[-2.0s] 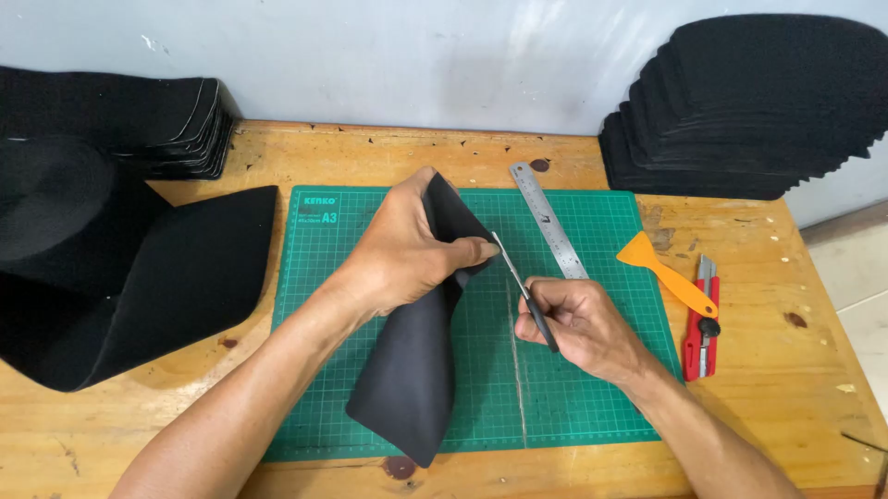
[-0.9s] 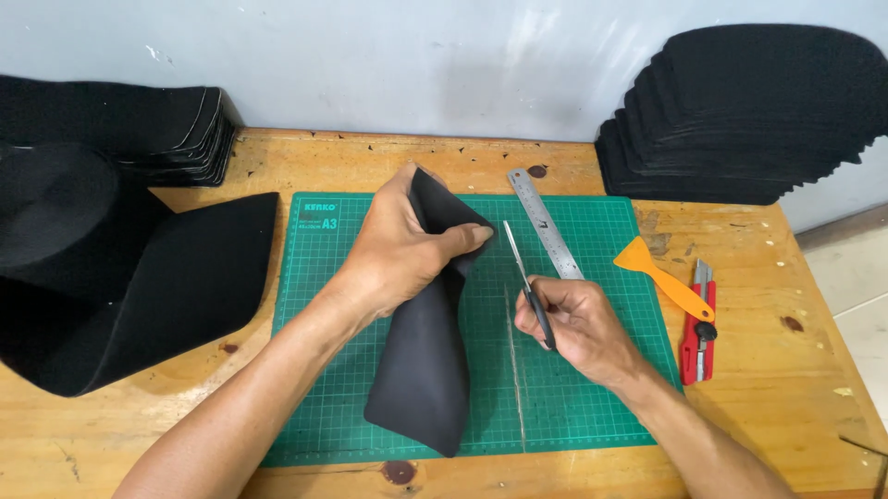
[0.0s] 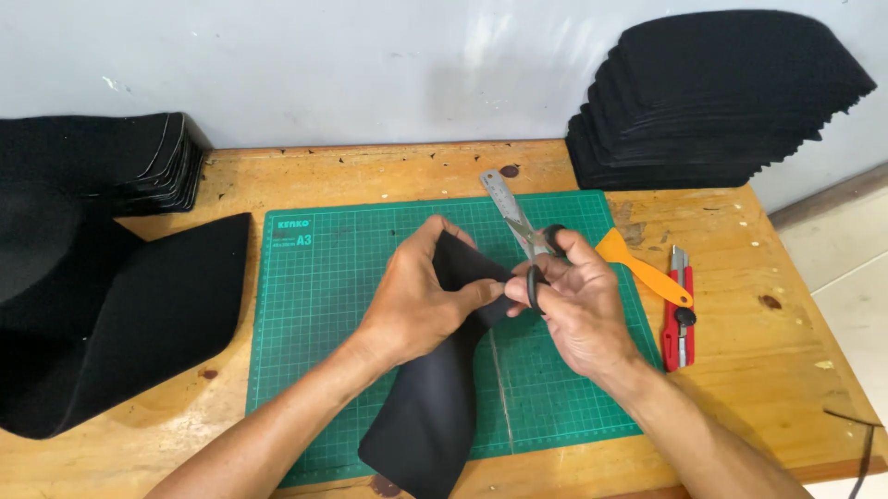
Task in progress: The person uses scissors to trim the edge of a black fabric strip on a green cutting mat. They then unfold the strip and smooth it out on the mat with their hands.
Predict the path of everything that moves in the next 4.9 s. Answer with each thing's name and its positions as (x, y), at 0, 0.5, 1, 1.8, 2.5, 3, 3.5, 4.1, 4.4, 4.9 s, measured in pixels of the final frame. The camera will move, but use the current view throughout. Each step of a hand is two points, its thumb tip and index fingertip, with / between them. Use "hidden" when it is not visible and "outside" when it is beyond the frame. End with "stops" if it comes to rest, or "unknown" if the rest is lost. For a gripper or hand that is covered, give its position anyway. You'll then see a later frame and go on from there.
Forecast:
black fabric strip: (444, 363) (435, 311) (442, 310) (443, 347) (452, 324) (405, 372) (397, 350) (396, 341) stops
black-handled scissors: (536, 249) (617, 209) (577, 231) (562, 250) (535, 270) (530, 269) (536, 261) (498, 289) stops
left hand: (494, 287)/(473, 254) (440, 204)/(406, 195) (441, 204)/(408, 198) (486, 280)/(471, 280) (501, 279)/(478, 278) (508, 331)/(501, 318) (481, 267)/(489, 266) (461, 236)/(473, 233) (463, 240)/(475, 236) (464, 242)/(477, 239)
right hand: (509, 287)/(530, 244) (585, 228)/(576, 222) (561, 244)/(540, 272) (527, 279)/(549, 263) (503, 301)/(523, 286) (503, 299)/(520, 287) (509, 289)/(515, 288) (480, 316)/(504, 333) stops

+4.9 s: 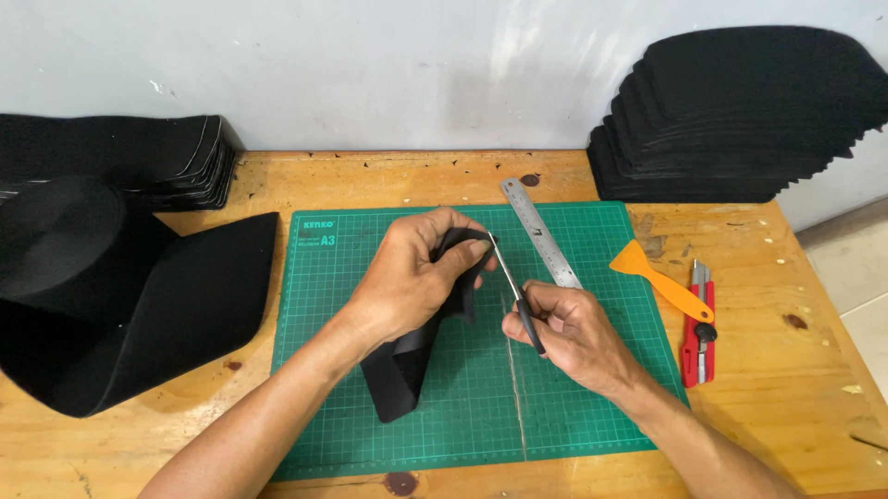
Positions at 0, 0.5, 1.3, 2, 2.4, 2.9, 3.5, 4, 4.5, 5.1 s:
black fabric strip: (416, 341) (428, 345) (434, 348) (443, 365) (444, 368) (450, 374) (448, 372) (446, 370) (442, 371) (419, 367)
left hand: (486, 245)/(499, 243) (495, 247)/(508, 247) (494, 251)/(507, 250) (508, 259)/(519, 260) (512, 258)/(523, 261) (511, 261)/(522, 261) (511, 261)/(523, 262) (508, 259)/(519, 261) (515, 265)/(527, 267) (499, 269)/(515, 267)
right hand: (496, 319)/(522, 342) (493, 322)/(520, 344) (498, 321)/(519, 347) (497, 318)/(509, 343) (498, 318)/(504, 337) (499, 319)/(504, 338) (503, 321)/(507, 346) (498, 321)/(504, 346) (504, 325)/(507, 347) (504, 331)/(511, 354)

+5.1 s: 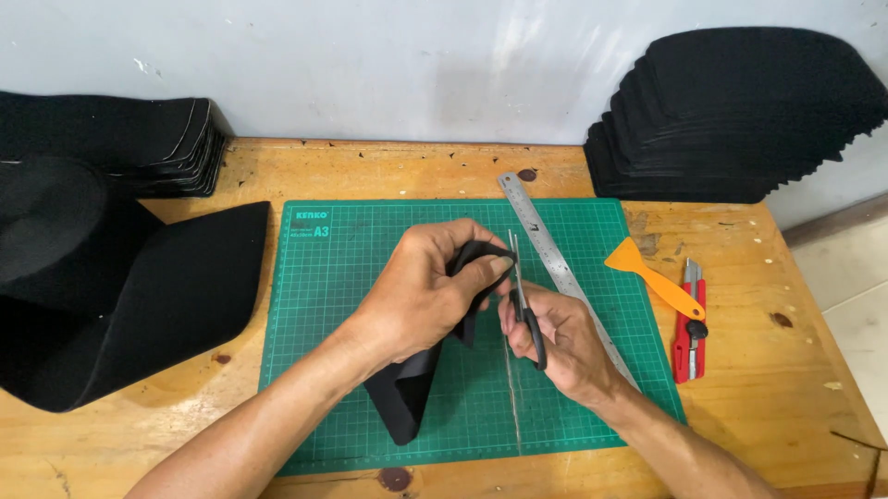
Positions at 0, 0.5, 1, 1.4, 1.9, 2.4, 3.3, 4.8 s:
black fabric strip: (419, 363) (404, 352) (390, 348) (383, 343) (374, 341) (368, 335) (395, 329) (422, 282)
black-handled scissors: (522, 298) (518, 299) (513, 303) (509, 305) (506, 310) (504, 310) (570, 243) (507, 283)
left hand: (501, 265)/(518, 263) (494, 269)/(508, 269) (485, 275)/(498, 278) (482, 277)/(493, 282) (476, 284)/(485, 291) (467, 282)/(478, 289) (483, 256)/(487, 223) (463, 238)/(473, 241)
right hand: (505, 327)/(510, 350) (501, 330)/(509, 349) (495, 341)/(510, 359) (496, 343)/(510, 360) (491, 348)/(511, 359) (487, 347)/(517, 364) (539, 273)/(539, 235) (498, 312)/(503, 331)

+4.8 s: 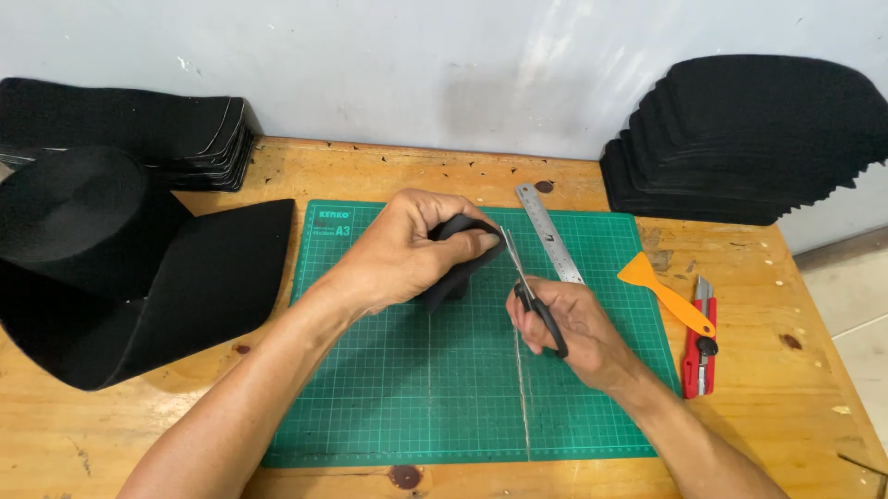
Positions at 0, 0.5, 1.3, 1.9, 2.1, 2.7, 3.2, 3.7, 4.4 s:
black fabric strip: (447, 283) (448, 285) (447, 286) (445, 287) (444, 286) (470, 285) (501, 308) (485, 285) (486, 289)
black-handled scissors: (527, 288) (521, 291) (518, 292) (517, 293) (517, 293) (624, 235) (606, 237) (546, 266) (534, 285)
left hand: (488, 242)/(498, 246) (491, 248)/(499, 254) (489, 253)/(497, 259) (489, 256)/(497, 261) (486, 255)/(495, 260) (496, 237)/(503, 233) (527, 269)/(527, 266) (501, 223)/(502, 226) (507, 229)/(510, 229)
right hand: (519, 316)/(521, 336) (510, 316)/(516, 336) (502, 320)/(516, 344) (499, 319)/(514, 342) (497, 317)/(518, 344) (595, 258)/(563, 235) (565, 262)/(592, 239) (520, 292)/(533, 296) (509, 303)/(527, 330)

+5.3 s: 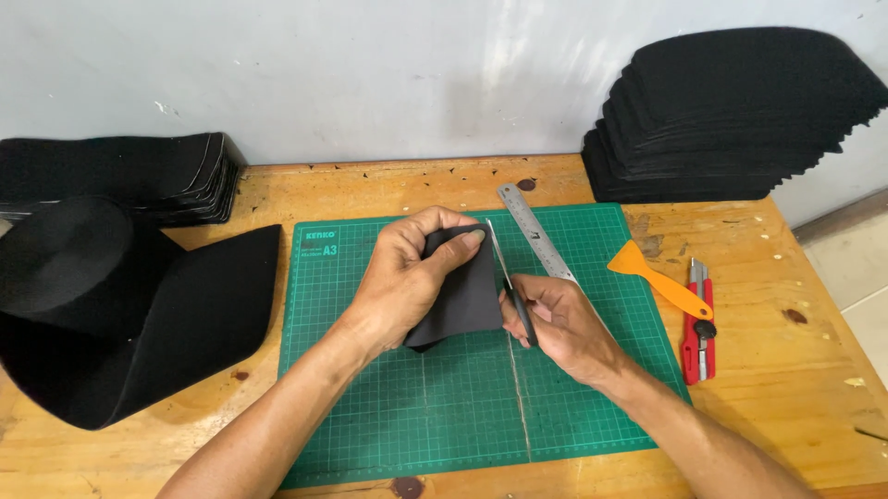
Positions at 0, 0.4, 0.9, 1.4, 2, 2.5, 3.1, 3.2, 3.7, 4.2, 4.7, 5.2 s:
black fabric strip: (461, 297) (460, 291) (458, 288) (461, 292) (461, 295) (458, 307) (487, 295) (486, 293) (432, 252) (397, 202) (425, 282) (404, 236)
black-handled scissors: (509, 286) (509, 287) (504, 290) (506, 288) (508, 285) (532, 262) (572, 218) (579, 212) (622, 196) (587, 220) (561, 275) (557, 280)
left hand: (477, 238)/(485, 234) (471, 232)/(473, 220) (468, 230)/(466, 214) (473, 234)/(471, 220) (476, 238)/(476, 228) (481, 251)/(487, 241) (459, 283)/(454, 284) (443, 284)/(443, 280) (394, 225)/(401, 231) (353, 187)/(351, 203) (400, 252)/(399, 262) (372, 240)/(378, 209)
right hand: (487, 306)/(510, 331) (487, 309)/(510, 332) (478, 315)/(503, 340) (486, 317)/(509, 333) (488, 311)/(510, 337) (505, 286)/(511, 299) (546, 256)/(573, 222) (557, 250)/(583, 220) (596, 210)/(603, 222) (575, 248)/(599, 240) (570, 298)/(599, 292) (570, 307)/(586, 309)

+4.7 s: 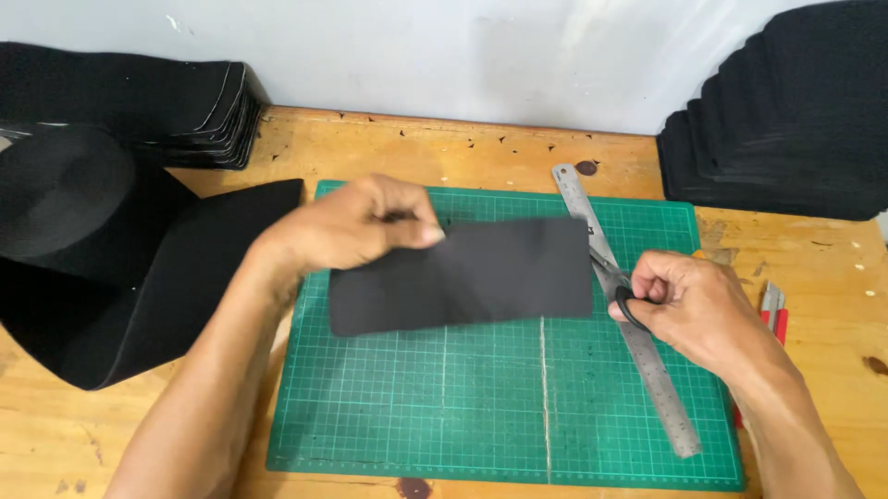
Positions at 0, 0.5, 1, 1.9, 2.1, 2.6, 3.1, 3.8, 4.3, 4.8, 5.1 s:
black fabric strip: (461, 274) (443, 213) (502, 301) (568, 205) (582, 187) (618, 187) (881, 147) outside outside (873, 56) (873, 56)
black-handled scissors: (615, 281) (611, 289) (629, 295) stops
left hand: (438, 236)/(434, 246) (404, 214)/(414, 177) (460, 273)/(486, 246) (440, 159)/(431, 156) (457, 194)/(407, 102) (460, 170)/(463, 156) (658, 130)/(612, 104) (856, 119)/(817, 57) (847, 113)/(803, 42) (572, 192)/(569, 175) (420, 222)/(387, 179)
right hand: (618, 307)/(656, 309) (619, 320)/(638, 326) (616, 274)/(616, 230) (715, 220)/(690, 232) (673, 233)/(739, 186) (733, 211)/(785, 194) outside outside outside (756, 256)/(809, 209) (641, 352)/(647, 312)

